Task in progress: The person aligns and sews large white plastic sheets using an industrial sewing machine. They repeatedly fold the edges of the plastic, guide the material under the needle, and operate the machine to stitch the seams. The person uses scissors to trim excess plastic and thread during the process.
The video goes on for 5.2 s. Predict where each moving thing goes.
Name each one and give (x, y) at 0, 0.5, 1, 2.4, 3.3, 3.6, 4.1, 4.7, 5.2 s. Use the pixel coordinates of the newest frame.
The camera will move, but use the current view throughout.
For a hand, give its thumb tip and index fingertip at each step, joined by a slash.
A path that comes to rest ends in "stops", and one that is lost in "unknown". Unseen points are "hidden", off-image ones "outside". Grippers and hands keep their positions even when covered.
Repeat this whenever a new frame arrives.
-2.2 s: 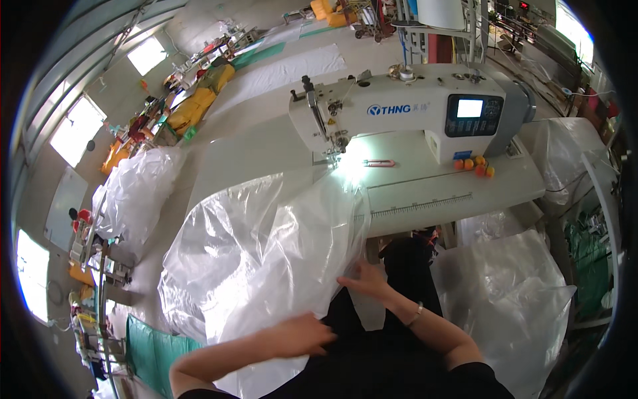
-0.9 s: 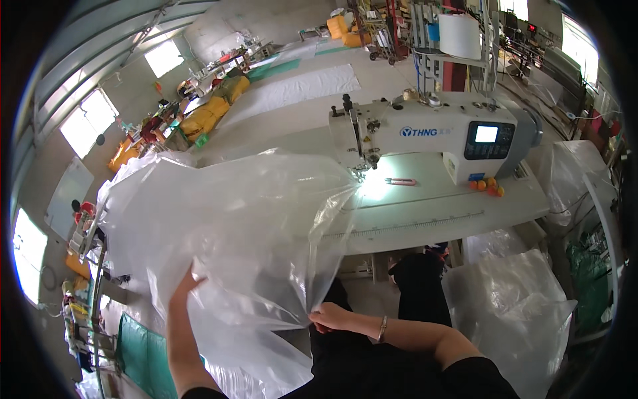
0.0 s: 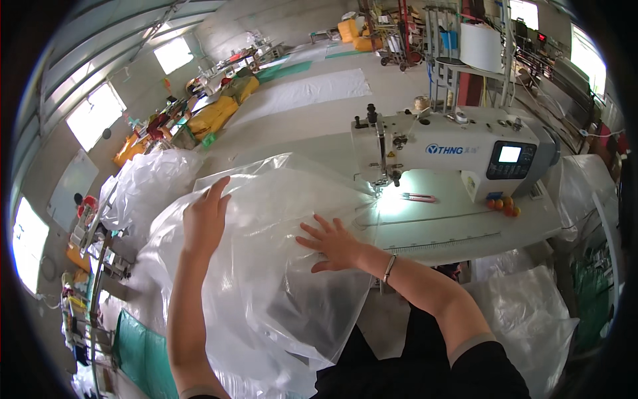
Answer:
large translucent white plastic sheet: (261, 257) (254, 265) (266, 266) (279, 269) (274, 263) (277, 262) (278, 264) (276, 265) (282, 269)
left hand: (229, 203)/(229, 190) (312, 362)/(312, 360) (324, 371)/(329, 350) (376, 216)/(379, 202) (373, 220)/(381, 212) (370, 212)/(376, 199) (375, 211)/(379, 202) (378, 214)/(385, 193) (384, 216)/(386, 207)
right hand: (313, 268)/(299, 236) (296, 321)/(291, 309) (351, 297)/(346, 288) (405, 236)/(408, 239) (385, 211)/(384, 206) (383, 214)/(385, 210) (382, 211)/(390, 209) (385, 220)/(382, 212) (401, 279)/(406, 258)

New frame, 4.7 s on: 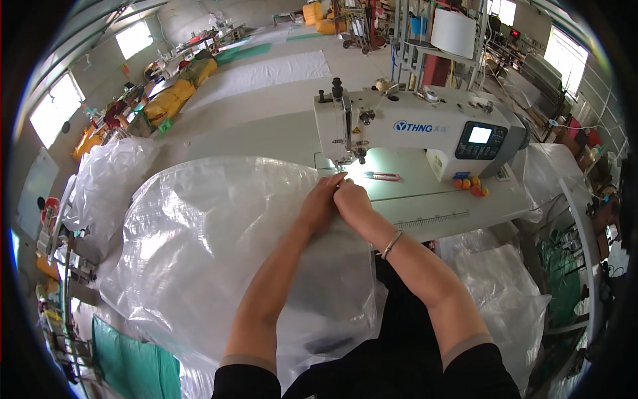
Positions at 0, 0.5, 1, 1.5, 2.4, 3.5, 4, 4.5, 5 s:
large translucent white plastic sheet: (234, 254) (241, 258) (244, 261) (241, 256) (240, 254) (244, 280) (247, 291) (243, 273) (234, 260)
left hand: (336, 194)/(343, 172) (343, 196)/(344, 186) (342, 197)/(342, 188) (346, 205)/(342, 194) (309, 345)/(311, 318) (307, 353)/(320, 342) (348, 350)/(346, 348) (368, 346)/(356, 349) (358, 344)/(347, 348)
right hand: (344, 200)/(340, 192) (366, 260)/(369, 239) (353, 212)/(358, 207) (355, 242)/(353, 228) (338, 202)/(343, 198) (322, 323)/(318, 324) (348, 369)/(349, 364) (315, 320)/(307, 310) (347, 225)/(352, 218)

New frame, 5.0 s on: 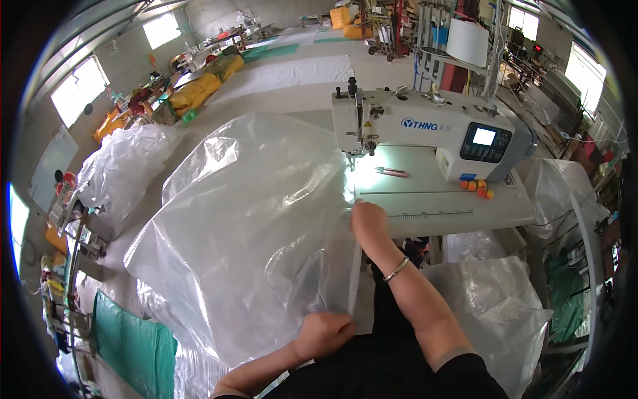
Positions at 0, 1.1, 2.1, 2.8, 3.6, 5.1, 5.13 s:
large translucent white plastic sheet: (247, 234) (247, 210) (256, 225) (261, 220) (252, 209) (254, 198) (257, 197)
left hand: (354, 326)/(343, 329) (313, 253)/(314, 233) (346, 278)/(346, 275) (359, 279)/(357, 277) (352, 277)/(349, 276) (358, 240)/(359, 234) (359, 236)/(361, 229)
right hand: (356, 215)/(361, 209) (352, 190)/(354, 185) (348, 316)/(352, 321) (333, 281)/(327, 279) (352, 196)/(359, 194) (359, 211)/(361, 214) (358, 214)/(361, 218)

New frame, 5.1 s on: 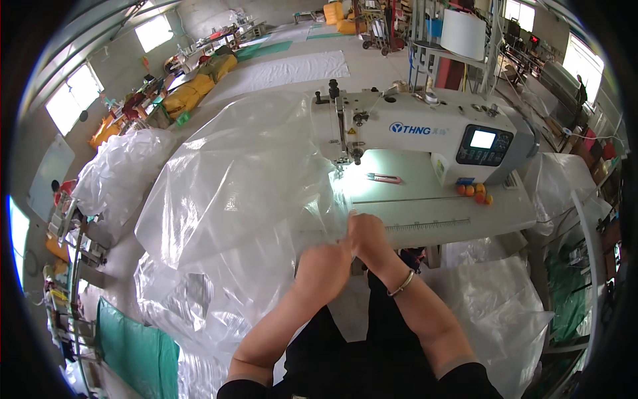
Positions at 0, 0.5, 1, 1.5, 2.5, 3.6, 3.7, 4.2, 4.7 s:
large translucent white plastic sheet: (239, 211) (243, 210) (237, 199) (233, 195) (234, 206) (241, 226) (241, 231) (242, 242) (241, 270)
left hand: (346, 250)/(348, 242) (333, 230)/(340, 217) (326, 195)/(332, 185) (327, 181)/(331, 173) (325, 197)/(330, 184) (252, 357)/(254, 347) (251, 349)/(255, 346) (233, 248)/(223, 228) (320, 337)/(324, 310)
right hand: (347, 224)/(351, 228) (348, 250)/(350, 230) (346, 217)/(345, 204) (346, 202)/(344, 193) (344, 193)/(346, 195) (350, 176)/(355, 181) (352, 177)/(357, 181) (354, 179)/(360, 179) (370, 238)/(374, 233)

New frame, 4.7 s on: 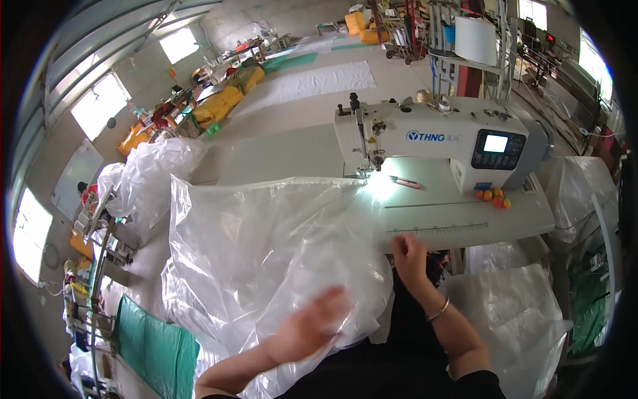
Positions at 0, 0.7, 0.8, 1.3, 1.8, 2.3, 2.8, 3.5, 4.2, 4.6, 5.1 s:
large translucent white plastic sheet: (269, 264) (260, 254) (261, 254) (238, 228) (245, 236) (248, 240) (256, 234) (263, 247) (273, 254) stops
left hand: (337, 331)/(343, 305) (346, 326)/(355, 301) (375, 312)/(365, 281) (215, 252)/(207, 246) (280, 279)/(283, 268) (324, 300)/(328, 292) (302, 319)/(309, 309) (355, 324)/(357, 316) (362, 199)/(364, 189) (359, 200)/(368, 188) (358, 204)/(367, 193)
right hand: (391, 242)/(396, 237) (332, 292)/(331, 284) (338, 299)/(333, 293) (330, 327)/(325, 320) (299, 298)/(305, 297) (291, 232)/(292, 208) (336, 289)/(346, 275) (348, 288)/(336, 290) (373, 299)/(373, 305) (372, 199)/(379, 193) (369, 200)/(369, 199)

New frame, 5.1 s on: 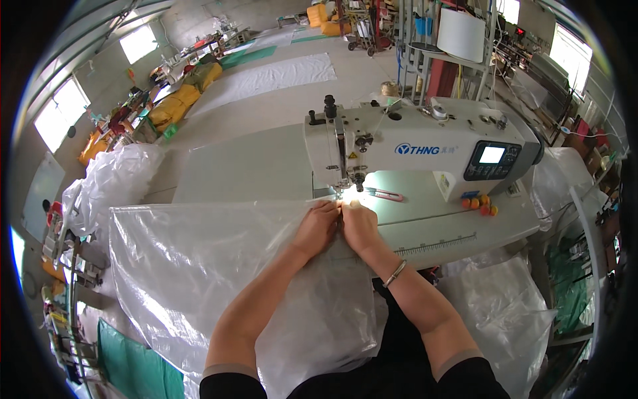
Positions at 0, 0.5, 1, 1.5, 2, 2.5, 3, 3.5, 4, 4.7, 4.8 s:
large translucent white plastic sheet: (239, 284) (241, 283) (242, 283) (242, 281) (245, 280) (234, 279) (236, 259) (245, 287) (237, 302) (249, 311) (249, 310)
left hand: (333, 220)/(343, 208) (335, 223)/(344, 208) (334, 224)/(343, 208) (332, 221)/(340, 211) (328, 228)/(330, 215) (261, 378)/(264, 359) (328, 334)/(311, 309) (242, 305)/(237, 275) (282, 329)/(274, 309) (336, 363)/(335, 347) (342, 341)/(334, 328)
right hand: (345, 214)/(345, 213) (359, 212)/(357, 210) (350, 200)/(348, 199) (347, 241)/(348, 238) (337, 222)/(338, 221) (363, 279)/(367, 267) (312, 304)/(307, 296) (334, 340)/(323, 344) (336, 363)/(332, 364) (337, 364)/(335, 365) (337, 366)/(336, 368)

